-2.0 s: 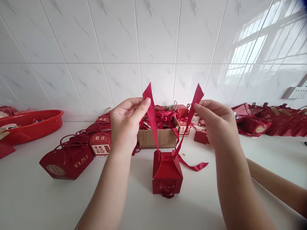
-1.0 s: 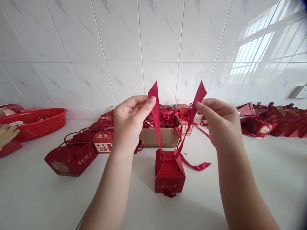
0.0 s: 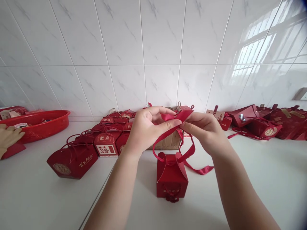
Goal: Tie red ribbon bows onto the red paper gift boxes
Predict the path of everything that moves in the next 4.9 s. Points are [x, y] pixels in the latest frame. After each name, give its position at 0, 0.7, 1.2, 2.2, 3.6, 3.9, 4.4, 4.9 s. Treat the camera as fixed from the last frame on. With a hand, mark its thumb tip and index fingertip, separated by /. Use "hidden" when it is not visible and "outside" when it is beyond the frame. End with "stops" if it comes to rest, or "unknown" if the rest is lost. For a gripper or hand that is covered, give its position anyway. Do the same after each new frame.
red satin ribbon: [177, 121] [177, 125] [180, 124] [175, 143] [177, 136] [169, 134] [171, 163] [172, 167]
left hand: [181, 122]/[176, 115] [182, 126]/[169, 124] [180, 138]/[181, 138] [175, 146]/[169, 146] [162, 153]/[160, 140] [148, 153]/[140, 130] [115, 195]/[115, 173] [154, 168]/[152, 163]
right hand: [180, 123]/[179, 130] [180, 119]/[185, 131] [182, 117]/[179, 125] [179, 144]/[175, 151] [186, 138]/[183, 143] [191, 129]/[191, 139] [221, 173]/[219, 180] [193, 159]/[191, 159]

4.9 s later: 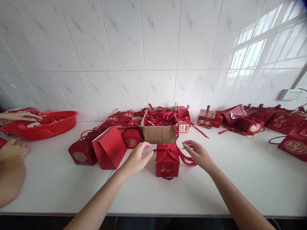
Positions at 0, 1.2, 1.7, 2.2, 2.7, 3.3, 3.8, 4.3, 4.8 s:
small red gift box with cord handles: [167, 162] [168, 161] [167, 160] [168, 162] [171, 162] [174, 163] [172, 163] [173, 164] [175, 164]
red satin ribbon: [167, 150] [168, 152] [168, 152] [169, 153] [177, 148] [176, 146] [173, 149] [169, 149] [172, 147]
left hand: [154, 150]/[152, 149] [163, 153]/[162, 156] [163, 154]/[151, 156] [161, 152]/[148, 154] [163, 151]/[159, 148] [178, 142]/[176, 144] [164, 148]/[158, 153] [163, 147]/[154, 152] [163, 149]/[166, 154]
right hand: [183, 145]/[182, 146] [174, 151]/[185, 159] [177, 150]/[189, 157] [179, 150]/[190, 156] [184, 148]/[182, 152] [178, 147]/[176, 144] [176, 148]/[173, 151] stops

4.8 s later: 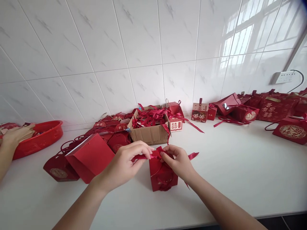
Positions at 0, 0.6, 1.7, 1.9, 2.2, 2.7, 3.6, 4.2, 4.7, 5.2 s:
small red gift box with cord handles: [163, 172] [164, 172] [162, 173] [162, 172] [162, 173] [162, 174] [158, 173] [159, 177] [158, 178] [157, 180]
red satin ribbon: [156, 153] [158, 152] [163, 148] [164, 148] [162, 152] [161, 153] [160, 155] [159, 161] [158, 166] [158, 167]
left hand: [145, 157]/[149, 163] [151, 146]/[145, 147] [161, 151]/[161, 148] [160, 152]/[162, 150] [160, 157]/[161, 155] [159, 156]/[158, 157] [156, 157]/[157, 157] [155, 161]/[157, 162] [153, 157]/[154, 159] [156, 167]/[154, 166]
right hand: [161, 154]/[161, 157] [163, 152]/[163, 156] [162, 152]/[163, 164] [163, 151]/[162, 156] [163, 152]/[164, 151] [161, 159]/[159, 158] [161, 155]/[158, 161] [163, 154]/[161, 149] [167, 161]/[155, 169] [165, 161]/[157, 173]

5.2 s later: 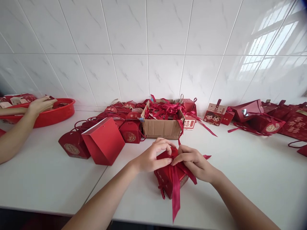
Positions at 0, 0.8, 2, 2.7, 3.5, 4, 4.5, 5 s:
red satin ribbon: [174, 162] [174, 162] [176, 158] [179, 159] [180, 160] stops
left hand: [171, 161]/[170, 160] [163, 158]/[165, 157] [172, 158]/[166, 161] [179, 157]/[164, 156] stops
right hand: [182, 157]/[172, 167] [183, 157]/[172, 166] [183, 153]/[182, 154] [184, 150]/[186, 148] [186, 148]/[188, 150] [184, 150]/[186, 150] [183, 147]/[192, 156] [184, 146]/[192, 155]

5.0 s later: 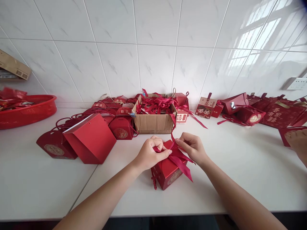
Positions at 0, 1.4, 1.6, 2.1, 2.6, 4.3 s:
left hand: [170, 151]/[154, 151] [168, 148]/[153, 152] [168, 148]/[153, 152] [168, 148]/[154, 153] [170, 148]/[156, 153] [155, 133]/[156, 137]
right hand: [176, 140]/[183, 148] [184, 168]/[178, 159] [186, 167]/[177, 159] [177, 170]/[164, 169] [182, 137]/[176, 136] unknown

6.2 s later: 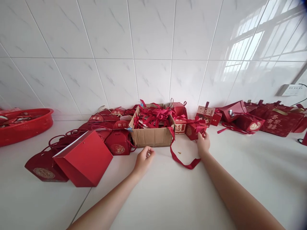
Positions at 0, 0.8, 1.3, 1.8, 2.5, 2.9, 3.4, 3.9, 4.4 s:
printed paper gift tag: hidden hidden hidden hidden [190, 120] [197, 136] [196, 138] [204, 142] [204, 142]
plain red tapered paper box: [84, 158] [84, 158] [84, 158] [84, 158] [84, 158] [84, 158] [89, 161] [150, 168] [166, 163]
left hand: [154, 152]/[153, 153] [157, 158]/[155, 147] [155, 155]/[155, 150] [150, 152]/[155, 155] [152, 150]/[153, 154] [153, 157]/[150, 155] [85, 155]/[52, 157] [141, 160]/[135, 155] [162, 153]/[159, 144]

